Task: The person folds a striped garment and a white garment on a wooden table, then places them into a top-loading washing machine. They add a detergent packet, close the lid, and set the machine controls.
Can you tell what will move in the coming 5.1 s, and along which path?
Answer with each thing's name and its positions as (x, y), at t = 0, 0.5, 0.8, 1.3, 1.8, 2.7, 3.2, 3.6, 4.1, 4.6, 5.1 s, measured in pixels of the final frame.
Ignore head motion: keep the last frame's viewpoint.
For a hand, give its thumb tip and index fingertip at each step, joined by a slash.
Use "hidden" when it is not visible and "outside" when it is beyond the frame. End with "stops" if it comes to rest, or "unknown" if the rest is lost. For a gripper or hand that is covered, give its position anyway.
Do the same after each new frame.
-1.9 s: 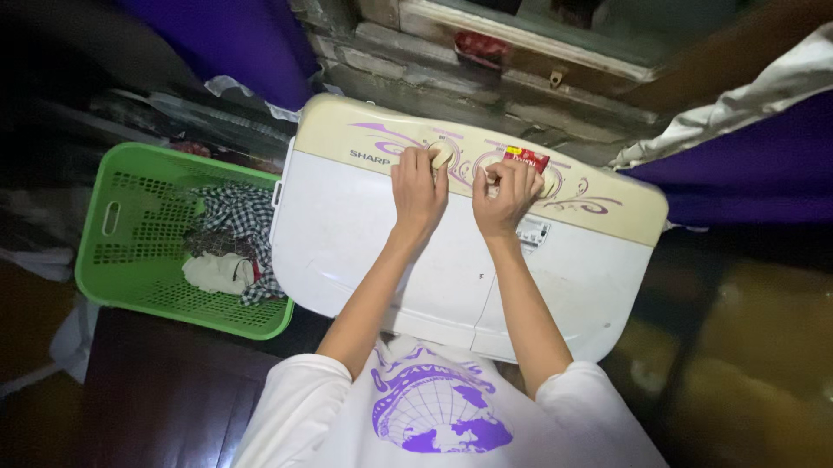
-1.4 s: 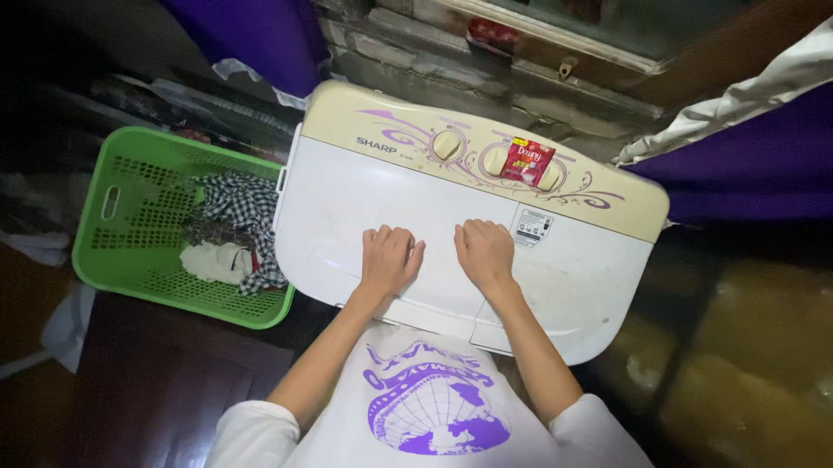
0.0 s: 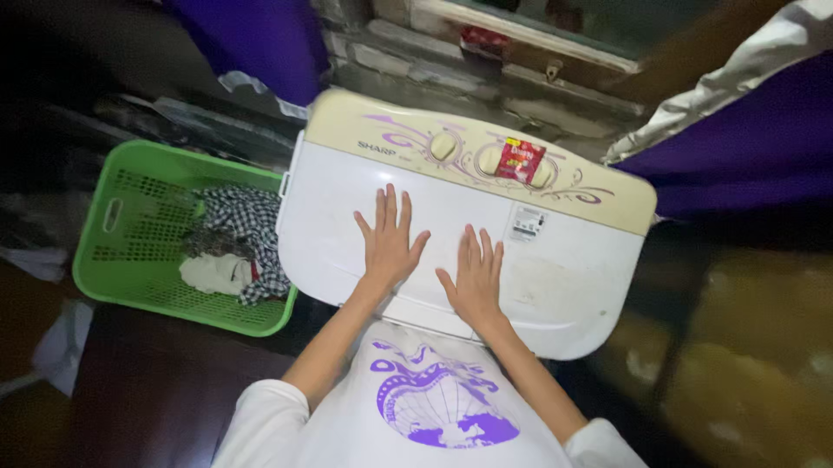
white garment: (215, 273) (215, 273) (215, 273) (215, 273) (215, 273) (215, 273) (126, 299) (159, 287) (153, 283) (122, 275) (167, 336)
left hand: (430, 234)/(407, 192) (435, 278)/(405, 237) (414, 294)/(380, 256) (288, 400)/(241, 388) (176, 413)/(132, 418) (113, 312)/(86, 305) (117, 313)/(93, 306) (124, 311)/(105, 305) (120, 312)/(104, 309) (118, 309)/(120, 307) (149, 352)/(147, 339)
right hand: (439, 272)/(464, 232) (435, 240)/(461, 198) (436, 306)/(457, 265) (330, 380)/(335, 336) (217, 371)/(215, 331) (162, 311)/(157, 298) (149, 294)/(153, 297) (185, 263)/(189, 268) (164, 265)/(168, 263) (144, 254)/(147, 253) (159, 313)/(165, 307)

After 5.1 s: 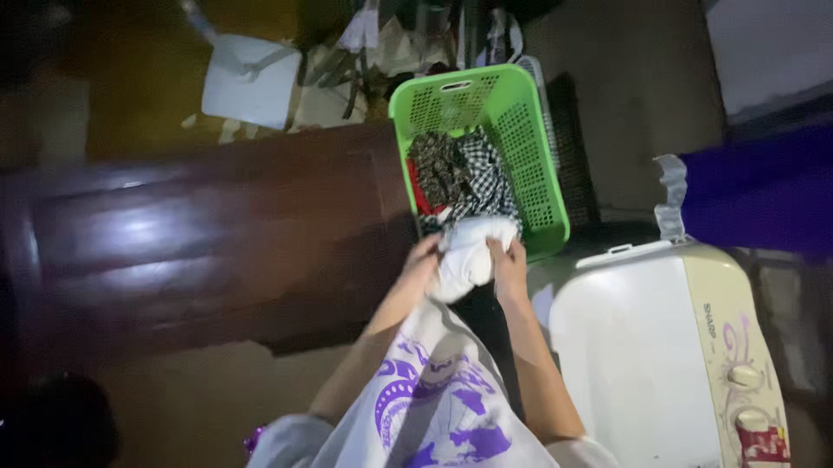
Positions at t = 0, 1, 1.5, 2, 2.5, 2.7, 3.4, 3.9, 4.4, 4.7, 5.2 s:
white garment: (466, 256) (291, 235) (292, 234) (214, 229) (229, 265) (239, 268) (247, 271) (209, 285) (204, 297) (222, 299) (221, 299)
left hand: (447, 249)/(450, 234) (264, 287)/(262, 292) (259, 266)/(259, 281) (108, 287)/(122, 282) (220, 285)/(210, 264) (226, 267)/(218, 241) (209, 278)/(205, 263) (168, 313)/(154, 302) (135, 296)/(118, 296) (160, 318)/(147, 307) (117, 294)/(113, 279)
right hand: (489, 243)/(489, 237) (356, 283)/(356, 285) (301, 229)/(318, 228) (323, 203)/(327, 211) (288, 270)/(300, 239) (291, 273)/(303, 250) (314, 276)/(318, 238) (314, 254)/(312, 238) (324, 296)/(330, 276) (353, 258)/(354, 247) (343, 232)/(348, 230)

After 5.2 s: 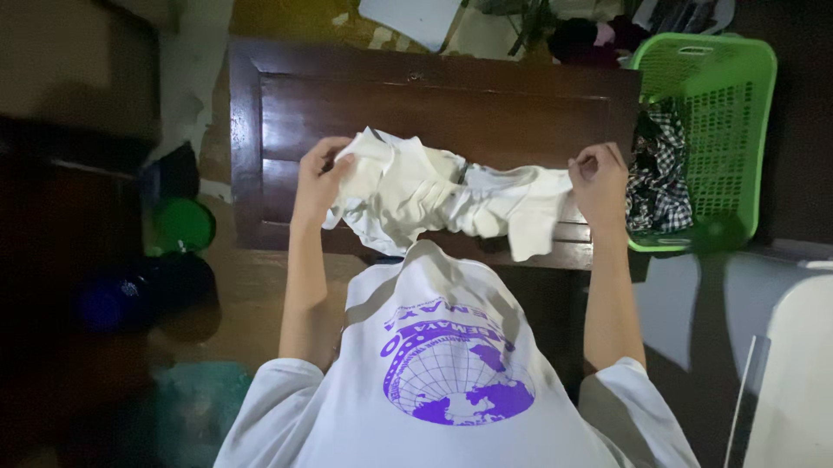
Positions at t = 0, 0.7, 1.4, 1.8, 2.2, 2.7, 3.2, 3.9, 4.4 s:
white garment: (436, 195) (440, 176) (418, 175) (417, 180) (401, 183) (409, 181) (418, 192) (413, 194) (419, 199)
left hand: (353, 159)/(353, 143) (424, 190)/(426, 172) (452, 203)/(451, 204) (432, 181)/(435, 188) (444, 192)/(447, 199) (461, 213)/(454, 202) (453, 185)/(453, 190) (452, 199)/(457, 193) (440, 177)/(450, 177)
right hand: (573, 162)/(580, 161) (445, 190)/(445, 175) (480, 188)/(481, 183) (483, 195)/(485, 190) (470, 215)/(474, 206) (497, 203)/(492, 197) (492, 208)/(493, 195) (473, 219)/(474, 209) (472, 222)/(471, 220)

